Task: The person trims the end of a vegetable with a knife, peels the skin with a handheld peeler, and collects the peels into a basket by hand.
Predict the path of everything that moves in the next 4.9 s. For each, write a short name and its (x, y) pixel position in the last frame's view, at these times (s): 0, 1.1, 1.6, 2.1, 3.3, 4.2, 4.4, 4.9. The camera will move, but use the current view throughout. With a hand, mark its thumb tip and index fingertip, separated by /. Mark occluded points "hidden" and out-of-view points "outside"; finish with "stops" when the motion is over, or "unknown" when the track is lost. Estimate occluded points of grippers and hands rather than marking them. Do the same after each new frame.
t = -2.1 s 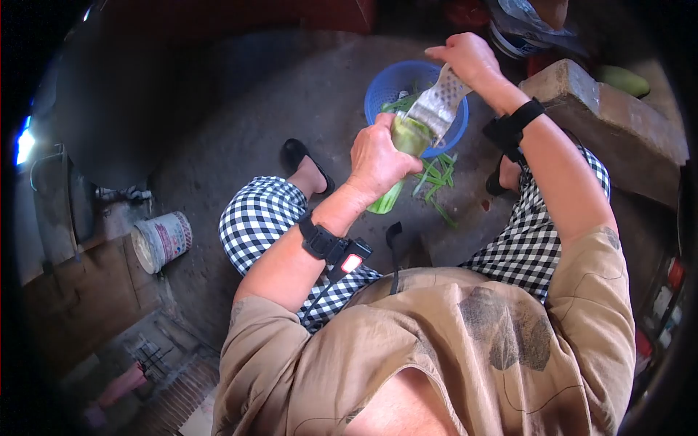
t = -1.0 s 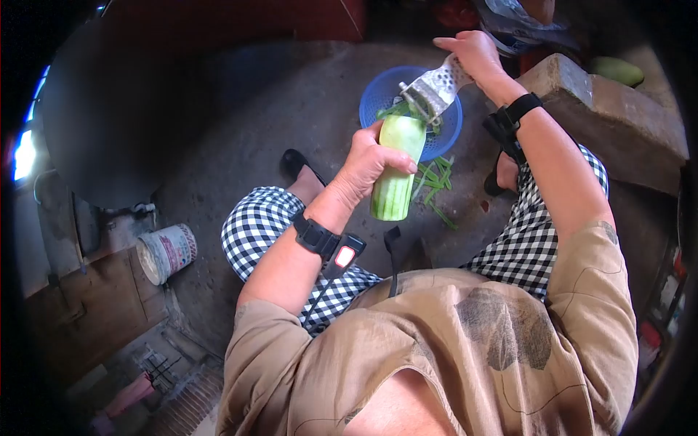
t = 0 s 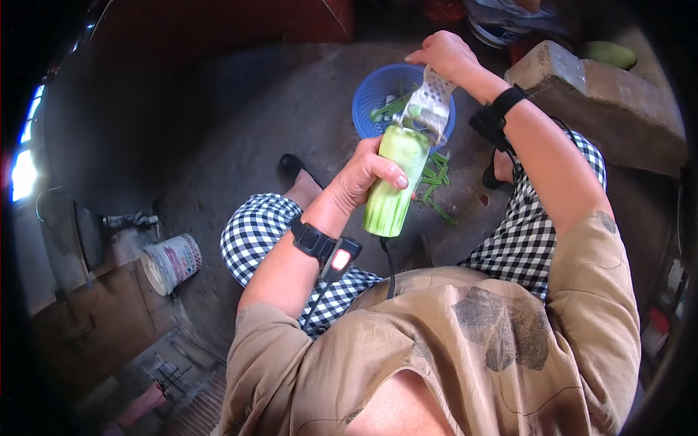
peeled green gourd: (395, 181) (379, 163) (364, 147) (365, 151) (306, 134) (341, 144) stops
metal peeler-grater: (430, 104) (430, 92) (449, 87) (496, 59) (567, 79) (571, 70) (556, 70) (459, 107)
left hand: (403, 177)/(421, 158) (371, 146)/(404, 135) (358, 128)/(372, 123) (359, 131)/(370, 127) (288, 112)/(301, 104) (336, 119)/(339, 119) (339, 119)/(344, 118) (335, 118)/(338, 114)
right hand: (412, 56)/(431, 56) (428, 49)/(444, 56) (450, 70)/(445, 65) (518, 59)/(516, 51) (444, 136)/(440, 140) (566, 82)/(574, 87) (551, 73)/(554, 74) (472, 106)/(474, 97)

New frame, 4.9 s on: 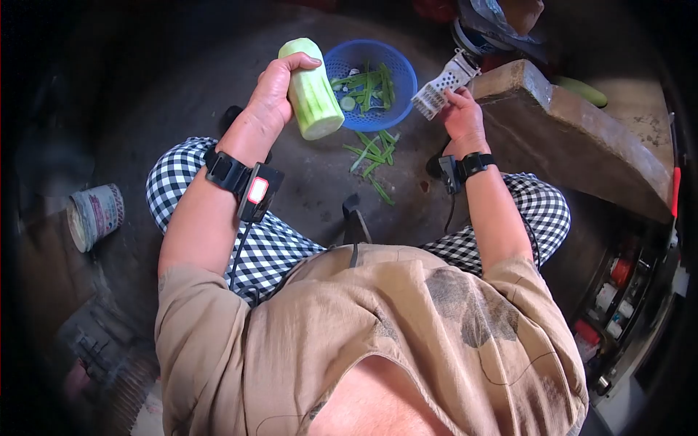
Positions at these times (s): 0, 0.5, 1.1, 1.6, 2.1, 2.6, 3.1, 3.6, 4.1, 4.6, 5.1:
peeled green gourd: (311, 89) (303, 93) (297, 84) (300, 90) (299, 89) (302, 93) (305, 90) (309, 91) (314, 85) (311, 90) (295, 85)
metal peeler-grater: (446, 84) (428, 103) (376, 185) (388, 160) (387, 146) (391, 145) (386, 157) (397, 169) (523, 78) (543, 90) (535, 85)
left hand: (314, 60)/(314, 60) (307, 62)/(303, 59) (289, 43)/(296, 48) (288, 51)/(295, 50) (293, 51)/(299, 50) (291, 59)/(300, 58) (299, 55)/(306, 56) (309, 62)/(309, 63) (317, 56)/(319, 62) (316, 61)/(316, 64) (295, 55)/(302, 61)
right hand: (449, 91)/(452, 84) (434, 106)/(431, 96) (385, 190)/(383, 184) (399, 157)/(399, 155) (387, 149)/(387, 155) (389, 149)/(389, 153) (392, 168)/(395, 172) (404, 180)/(403, 175) (522, 85)/(525, 88) (544, 102)/(552, 110) (373, 164)/(372, 160)

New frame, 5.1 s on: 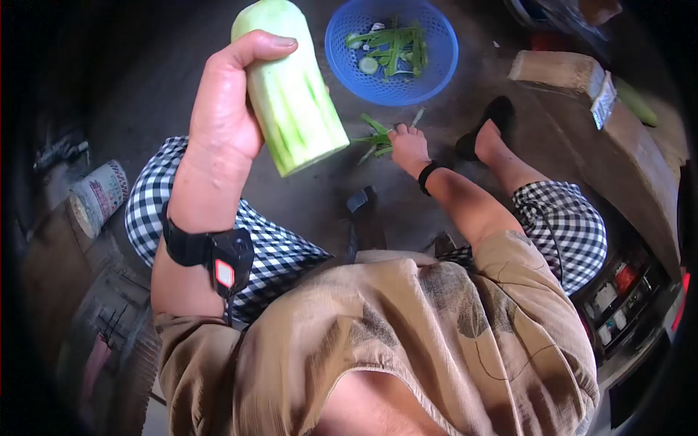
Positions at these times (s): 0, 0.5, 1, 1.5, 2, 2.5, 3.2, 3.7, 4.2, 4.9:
peeled green gourd: (288, 85) (294, 83) (306, 83) (304, 84) (305, 82) (296, 81) (297, 90) (309, 82) (315, 81) (313, 86)
bunch of green peels: (385, 138) (383, 138) (382, 140) (381, 145) (381, 149) (393, 165) (393, 43) stops
few thin green peel strips: hidden hidden hidden hidden hidden hidden (403, 161) (401, 158) (398, 154) (386, 153)
left hand: (281, 42)/(298, 40) (288, 49)/(305, 55) (303, 49)/(319, 59) (299, 49)/(317, 60) (305, 49)/(320, 59) (290, 41)/(308, 38) (282, 41)/(303, 32) (306, 46)/(323, 56) (307, 46)/(328, 59) (307, 57)/(328, 66)
right hand: (395, 143)/(394, 137) (393, 145)/(389, 133) (392, 146)/(389, 136) (390, 145)/(390, 143) (385, 147)/(388, 145) (380, 155)/(375, 150) (424, 133)/(428, 135) (403, 160)/(410, 165) (398, 159)/(402, 162) (394, 162)/(395, 161)

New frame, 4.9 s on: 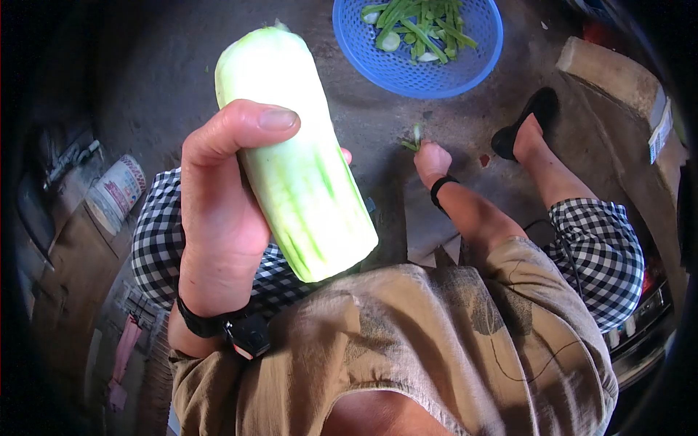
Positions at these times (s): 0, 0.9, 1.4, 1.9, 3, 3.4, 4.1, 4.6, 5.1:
peeled green gourd: (296, 155) (298, 153) (284, 134) (296, 133) (301, 138) (303, 144) (300, 149) (305, 146) (307, 149)
few thin green peel strips: (414, 141) (410, 143) (408, 151) (407, 151) (434, 116) (431, 115) (425, 110) (416, 117) (419, 121)
left hand: (273, 116)/(320, 103) (278, 116)/(320, 98) (243, 75)/(291, 76) (256, 72)/(303, 73) (272, 87)/(307, 79) (266, 83)/(307, 74) (266, 91)/(308, 82) (276, 94)/(310, 82) (278, 99)/(305, 85)
right hand: (423, 151)/(424, 150) (422, 153)/(424, 151) (420, 160)/(422, 159) (417, 162)/(419, 157) (437, 127)/(442, 126) (430, 124)/(437, 114) (426, 120)/(427, 107) (428, 122)/(425, 114) (430, 123)/(429, 115)

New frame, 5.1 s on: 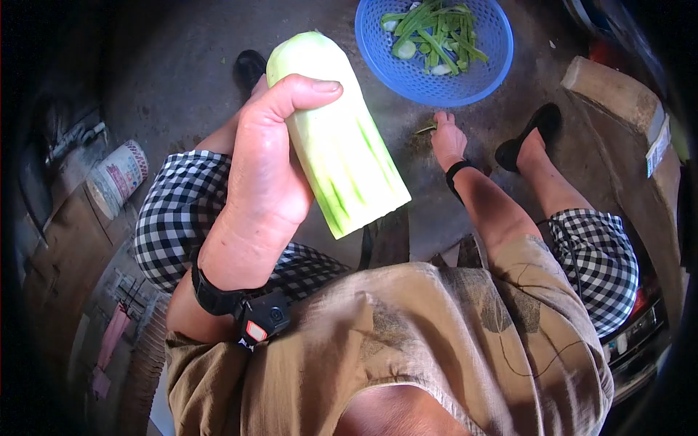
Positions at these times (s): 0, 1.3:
peeled green gourd: (336, 135) (310, 52)
left hand: (318, 83)/(337, 77) (262, 0)/outside
right hand: (438, 131)/(437, 123) (401, 84)/(398, 75)

